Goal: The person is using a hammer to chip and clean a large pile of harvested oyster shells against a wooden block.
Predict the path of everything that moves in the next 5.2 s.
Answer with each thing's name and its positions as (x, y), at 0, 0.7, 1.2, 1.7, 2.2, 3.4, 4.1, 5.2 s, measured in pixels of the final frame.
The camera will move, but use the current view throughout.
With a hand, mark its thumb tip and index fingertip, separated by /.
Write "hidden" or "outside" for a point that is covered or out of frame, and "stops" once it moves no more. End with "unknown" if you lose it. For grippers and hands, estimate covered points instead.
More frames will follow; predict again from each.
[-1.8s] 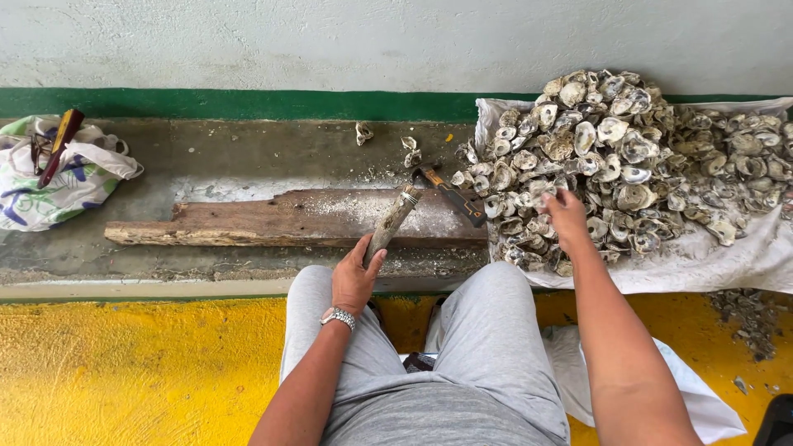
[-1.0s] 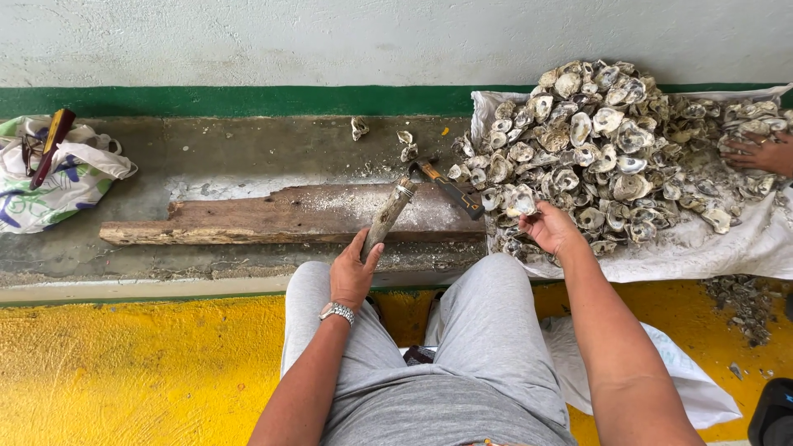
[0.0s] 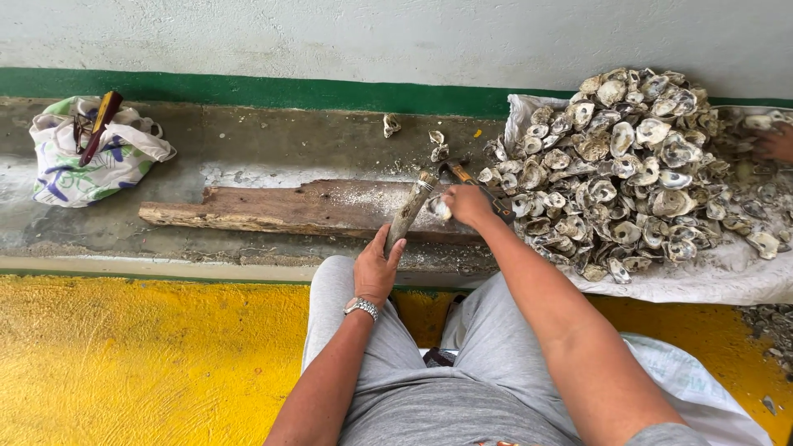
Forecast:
wooden stick punch with metal tip: (409, 209) (410, 201) (407, 206) (419, 195) (421, 194) (414, 209) (431, 224) (406, 209)
orange and black claw hammer: (472, 185) (489, 180) (471, 222) (465, 223) (479, 200) (478, 212) stops
round grey-white oyster shell: (440, 207) (433, 204) (433, 204) (433, 204) (433, 204) (433, 204) (454, 217) (698, 385)
left hand: (403, 240)/(390, 224) (406, 225)/(391, 214) (404, 231)/(388, 221) (412, 216)/(399, 209) (416, 211)/(404, 207) (407, 233)/(393, 219) (420, 254)/(409, 233) (405, 242)/(392, 226)
right hand: (443, 199)/(451, 204) (491, 227)/(489, 231) (479, 253)/(476, 254) (475, 255)/(472, 245) (485, 242)/(492, 213) (488, 240)/(488, 217) (450, 224)/(464, 201) (682, 380)/(718, 396)

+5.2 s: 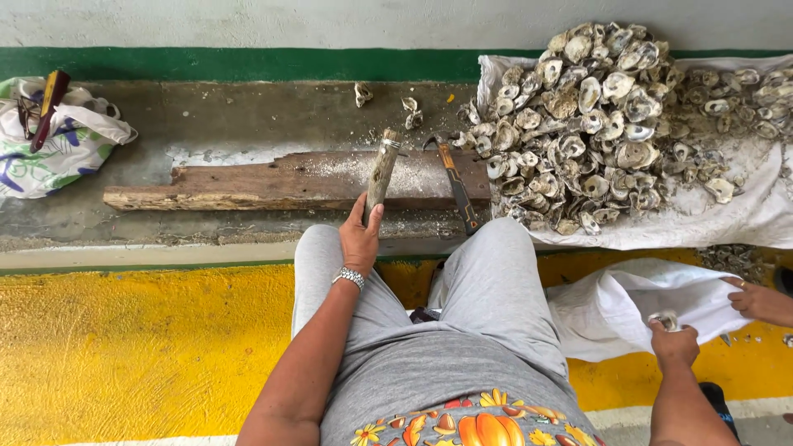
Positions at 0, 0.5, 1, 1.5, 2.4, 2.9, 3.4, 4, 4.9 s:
orange and black claw hammer: (455, 181) (455, 181) (455, 181) (455, 181) (455, 181) (455, 181) (455, 181) (462, 165) (434, 154)
white oyster shell with dark spot: hidden hidden hidden (598, 179) (425, 165) (423, 172) (415, 168) (406, 173) (406, 173)
right hand: (652, 320)/(684, 333) (630, 271)/(655, 271) (585, 190)/(593, 167) (610, 181)/(619, 181) (431, 169)/(430, 156) (432, 177)/(430, 166) (427, 174)/(428, 161) (454, 175)/(457, 184) (440, 203)/(444, 164)

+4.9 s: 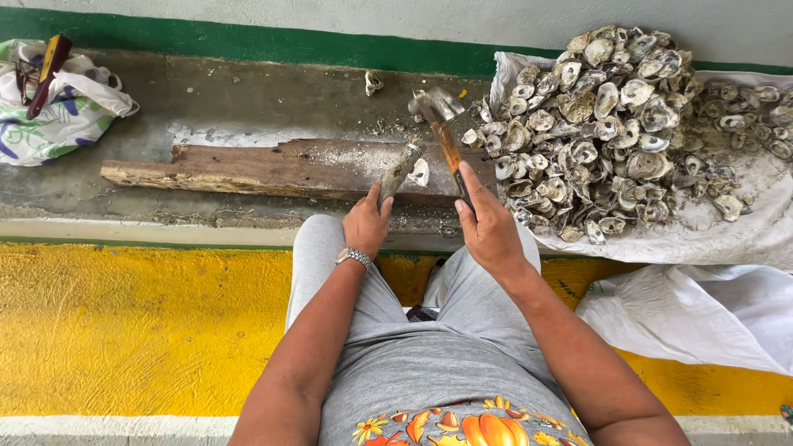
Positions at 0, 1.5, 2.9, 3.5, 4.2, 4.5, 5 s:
orange and black claw hammer: (452, 155) (460, 190) stops
white oyster shell with dark spot: (419, 172) (442, 169) (769, 303) hidden hidden hidden hidden
small pale oyster shell: hidden hidden hidden hidden (561, 153) (458, 170) (430, 166)
left hand: (389, 198)/(377, 182) (404, 209)/(389, 190) (394, 195)/(378, 180) stops
right hand: (453, 205)/(461, 165) (441, 181)/(453, 187) (753, 306)/(746, 313) (607, 227)/(606, 229) (560, 156)/(561, 150) (459, 177)/(459, 167) (439, 193)/(424, 189)

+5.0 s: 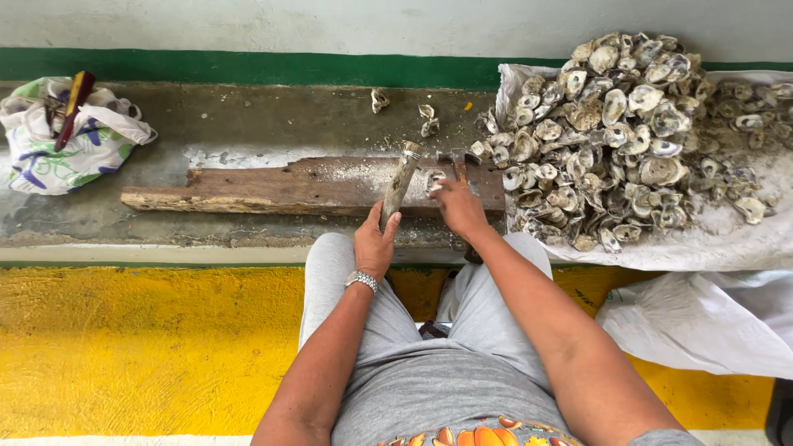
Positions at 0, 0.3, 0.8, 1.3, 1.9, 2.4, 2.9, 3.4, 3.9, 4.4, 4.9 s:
wooden stick punch with metal tip: (398, 185) (410, 193) (413, 195) (416, 195) (412, 196) (417, 196) (424, 204) (405, 187) stops
orange and black claw hammer: (466, 201) (463, 204) (478, 182) (472, 176) (461, 205) (474, 187) (470, 194) stops
small pale oyster shell: (435, 182) (437, 186) (437, 186) (437, 186) (437, 186) (437, 186) (458, 186) (453, 181) (512, 186) (780, 293) hidden
left hand: (399, 213)/(383, 200) (404, 220)/(389, 206) (405, 222)/(391, 207) (405, 223)/(392, 208) (404, 224)/(392, 207) (406, 223)/(394, 208) (412, 229)/(403, 212) (401, 218)/(388, 204) stops
right hand: (446, 207)/(431, 203) (460, 214)/(488, 202) (467, 209)/(476, 207) (478, 228)/(497, 187) (478, 238)/(482, 201) (465, 193)/(465, 197) (455, 191)/(461, 174) (456, 185)/(462, 182) (517, 194)/(520, 188) (759, 298)/(763, 304) (612, 212)/(611, 208)

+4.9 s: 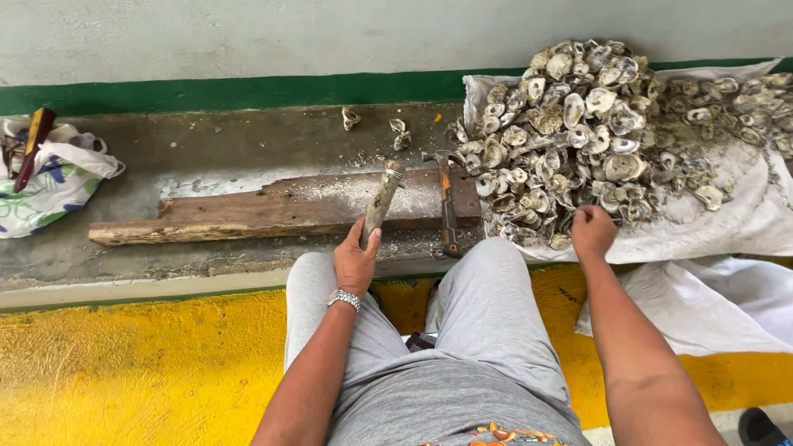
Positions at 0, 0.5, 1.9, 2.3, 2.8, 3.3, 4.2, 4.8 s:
wooden stick punch with metal tip: (380, 202) (380, 204) (383, 199) (382, 200) (380, 200) (383, 205) (376, 201) (393, 213)
orange and black claw hammer: (447, 203) (447, 203) (447, 203) (447, 203) (447, 203) (457, 185) (430, 212) (466, 206)
oblong white oyster shell: hidden hidden (576, 137) (570, 139) (403, 202) stops
right hand: (582, 212)/(581, 208) (528, 181)/(536, 164) (578, 156)/(608, 141) (579, 145)/(590, 140) (411, 201)/(414, 179) (449, 205)/(456, 191) (433, 230)/(436, 212) (461, 237)/(473, 210)

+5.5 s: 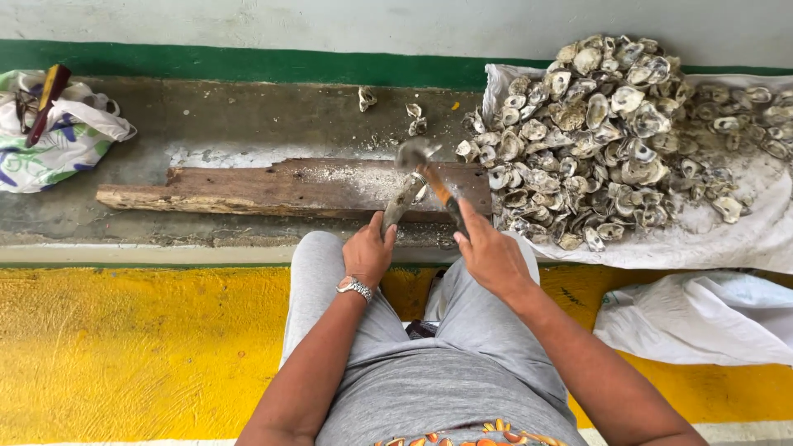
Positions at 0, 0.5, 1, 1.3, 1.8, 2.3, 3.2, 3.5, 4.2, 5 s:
wooden stick punch with metal tip: (400, 202) (399, 199) (412, 206) (409, 203) (385, 180) (383, 178) (383, 182) (385, 183) (390, 182) (388, 177)
orange and black claw hammer: (446, 199) (467, 196) (451, 202) stops
oblong white oyster shell: (419, 192) (419, 192) (442, 182) (444, 184) (439, 193) (559, 237) hidden hidden hidden hidden
left hand: (393, 226)/(381, 213) (391, 224)/(380, 215) (398, 231)/(389, 212) (392, 228)/(383, 210) (378, 212)/(363, 198) (376, 209)/(363, 195) (379, 212)/(367, 199) (379, 213)/(367, 199) (383, 211)/(369, 196) (382, 206)/(370, 193)
right hand: (456, 236)/(464, 196) (454, 203)/(460, 201) (458, 182)/(457, 179) (445, 188)/(447, 178) (434, 200)/(437, 186) (558, 241)/(570, 230) (593, 219)/(591, 216) (539, 170)/(542, 157) (548, 161)/(542, 143) (569, 116)/(588, 108)

